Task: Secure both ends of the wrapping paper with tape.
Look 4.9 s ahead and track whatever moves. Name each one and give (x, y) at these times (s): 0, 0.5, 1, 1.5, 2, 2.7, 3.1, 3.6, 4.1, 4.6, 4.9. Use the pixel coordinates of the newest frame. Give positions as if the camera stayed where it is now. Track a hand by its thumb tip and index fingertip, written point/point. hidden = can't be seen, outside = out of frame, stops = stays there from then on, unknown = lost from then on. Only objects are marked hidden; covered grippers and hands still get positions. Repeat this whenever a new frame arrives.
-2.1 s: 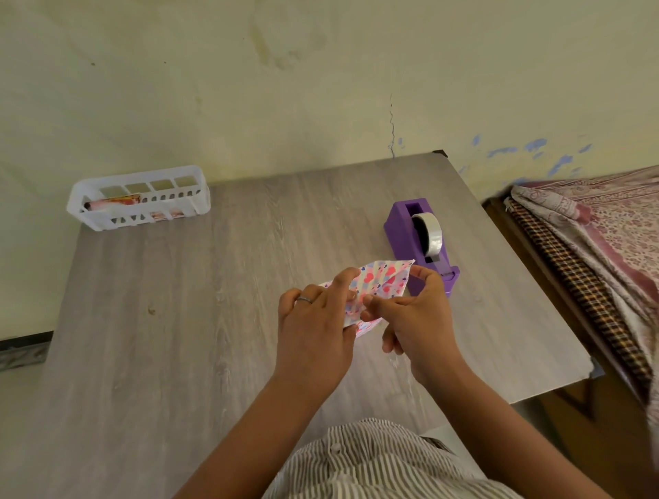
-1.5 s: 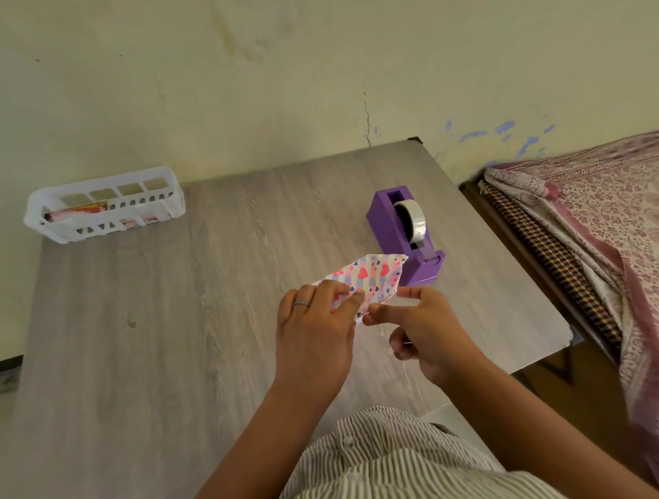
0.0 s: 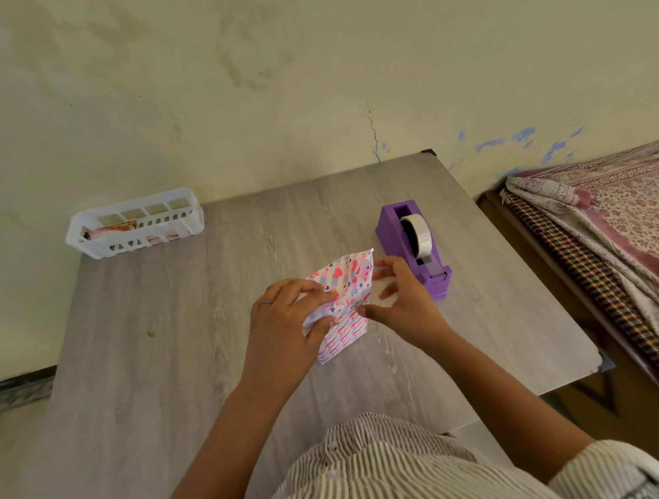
box wrapped in heart-patterned paper: (342, 302) (327, 315) (335, 330) (333, 323) (331, 326) (341, 326) (339, 329) stops
left hand: (331, 312)/(330, 292) (316, 303)/(295, 289) (318, 290)/(320, 281) (280, 252)/(279, 251) (303, 274)/(302, 268) (317, 285)/(315, 278) (316, 288)/(306, 270) (305, 288)/(304, 273) (306, 295)/(321, 275) (355, 376)/(324, 283) (363, 372)/(329, 293)
right hand: (352, 305)/(370, 264) (340, 340)/(358, 284) (323, 308)/(325, 278) (321, 300)/(321, 281) (318, 298)/(313, 262) (321, 266)/(318, 268) (322, 273)/(319, 273) (326, 305)/(328, 270) (331, 298)/(326, 284) (332, 291)/(327, 278) (328, 320)/(333, 281)

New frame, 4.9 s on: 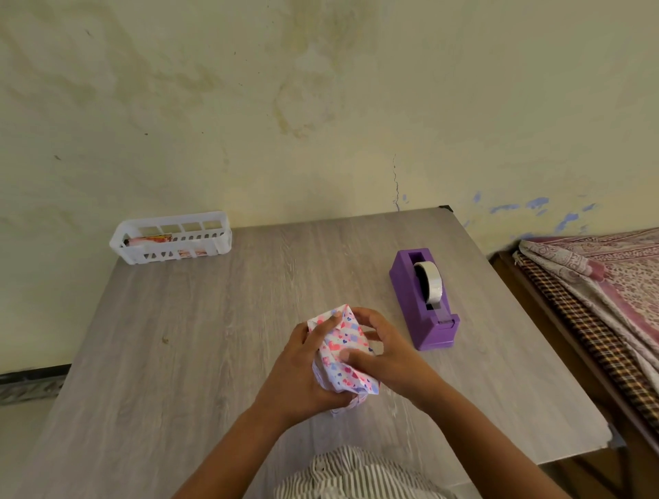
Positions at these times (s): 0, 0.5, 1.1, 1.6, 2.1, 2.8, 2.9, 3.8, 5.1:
box wrapped in heart-patterned paper: (343, 358) (379, 356) (384, 356) (385, 350) (385, 348) (386, 355) (388, 357) (376, 356) (352, 349)
left hand: (366, 400)/(342, 320) (382, 391)/(374, 312) (391, 388)/(379, 315) (390, 385)/(377, 312) (393, 383)/(375, 309) (393, 393)/(372, 317) (395, 393)/(372, 316) (390, 386)/(362, 308) (353, 371)/(323, 322)
right hand: (338, 346)/(346, 310) (449, 303)/(455, 310) (437, 315)/(438, 312) (435, 318)/(438, 317) (429, 333)/(430, 338) (412, 319)/(434, 291) (400, 316)/(417, 288) (369, 340)/(384, 327) (357, 339)/(366, 311)

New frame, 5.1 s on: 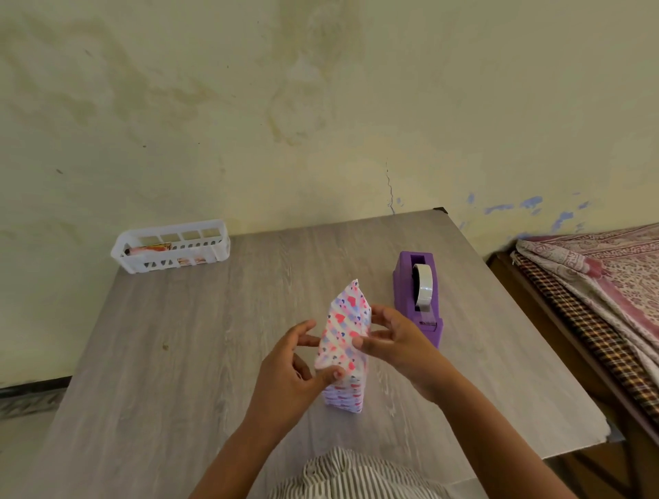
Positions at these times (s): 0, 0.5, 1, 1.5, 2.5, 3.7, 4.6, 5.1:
left hand: (346, 368)/(317, 322) (356, 370)/(343, 325) (357, 365)/(343, 325) (356, 366)/(345, 326) (360, 368)/(345, 324) stops
right hand: (349, 337)/(359, 311) (431, 310)/(439, 318) (424, 317)/(428, 316) (427, 330)/(429, 326) (430, 348)/(428, 351) (360, 356)/(369, 352) (424, 315)/(426, 321) (432, 313)/(438, 312)

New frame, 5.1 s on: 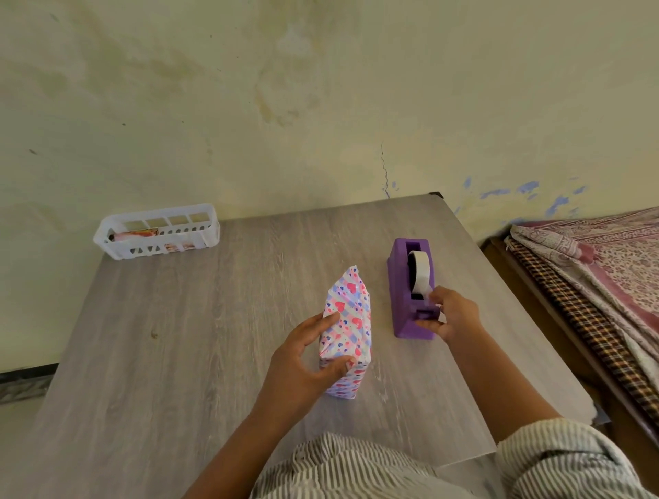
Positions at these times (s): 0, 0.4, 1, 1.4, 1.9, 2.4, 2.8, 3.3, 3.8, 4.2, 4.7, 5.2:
box wrapped in heart-patterned paper: (347, 333) (349, 334) (349, 332) (348, 333) (347, 333) (345, 335) (341, 336) (344, 335) (337, 341) stops
left hand: (352, 361)/(338, 314) (354, 362)/(340, 314) (354, 361)/(340, 312) (353, 361)/(339, 313) (352, 361)/(336, 314) (352, 356)/(335, 314) (348, 356)/(334, 311) (349, 358)/(334, 312) (326, 303)/(316, 264) (332, 295)/(337, 289) (327, 285)/(335, 272) (329, 311)/(334, 297)
right hand: (426, 301)/(432, 300) (423, 317)/(428, 316) (420, 316)/(425, 323) (421, 318)/(422, 326) (420, 336)/(416, 336) (338, 328)/(338, 333) (327, 334)/(327, 332) (331, 321)/(360, 276) (336, 303)/(338, 296) (329, 312)/(335, 294) (330, 310)/(337, 303) (333, 296)/(331, 278)

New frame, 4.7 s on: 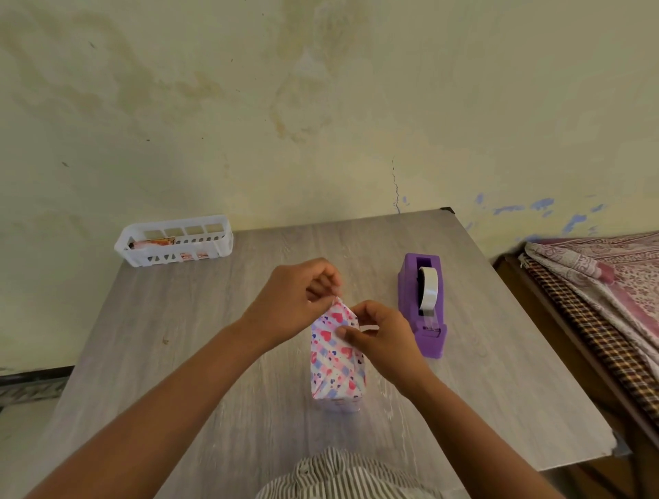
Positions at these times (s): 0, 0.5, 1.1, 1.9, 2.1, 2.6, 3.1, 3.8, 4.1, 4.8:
left hand: (333, 297)/(340, 284) (335, 323)/(340, 309) (331, 316)/(338, 305) (334, 302)/(340, 300) (335, 301)/(339, 299) (336, 308)/(335, 299) (333, 311)/(345, 299) (330, 321)/(343, 297) (331, 331)/(347, 302) (350, 396)/(321, 296)
right hand: (336, 322)/(343, 315) (339, 308)/(337, 290) (344, 295)/(334, 295) (335, 291)/(331, 294) (337, 287)/(333, 294) (332, 316)/(338, 307) (331, 329)/(332, 316) (332, 325)/(331, 315) (337, 325)/(334, 316) (339, 328)/(330, 319)

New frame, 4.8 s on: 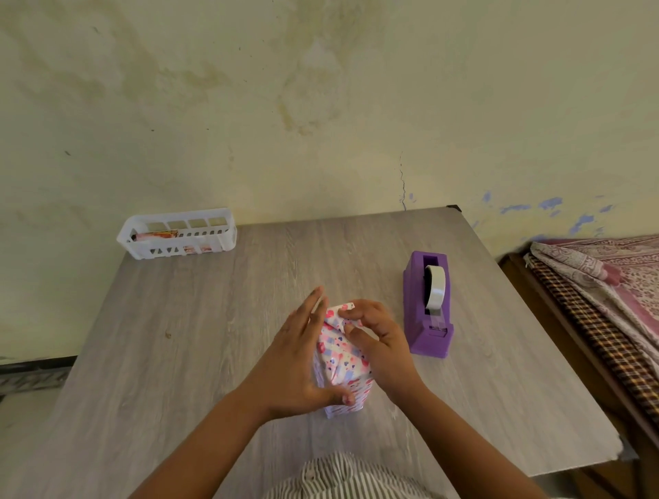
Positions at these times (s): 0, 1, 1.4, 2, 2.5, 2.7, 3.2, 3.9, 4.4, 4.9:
box wrapped in heart-patterned paper: (343, 360) (345, 341) stops
left hand: (358, 396)/(329, 294) (357, 366)/(346, 312) (355, 366)/(341, 300) (356, 365)/(341, 296) (360, 363)/(342, 295) (363, 364)/(341, 290) (360, 367)/(327, 279) (356, 371)/(344, 290) (356, 371)/(323, 281) (357, 365)/(338, 285)
right hand: (346, 327)/(337, 317) (434, 315)/(435, 323) (433, 315)/(437, 317) (442, 336)/(444, 334) (439, 342)/(436, 347) (444, 356)/(442, 363) (369, 302)/(389, 250) (333, 310)/(360, 295) (376, 321)/(384, 320) (435, 320)/(442, 328)

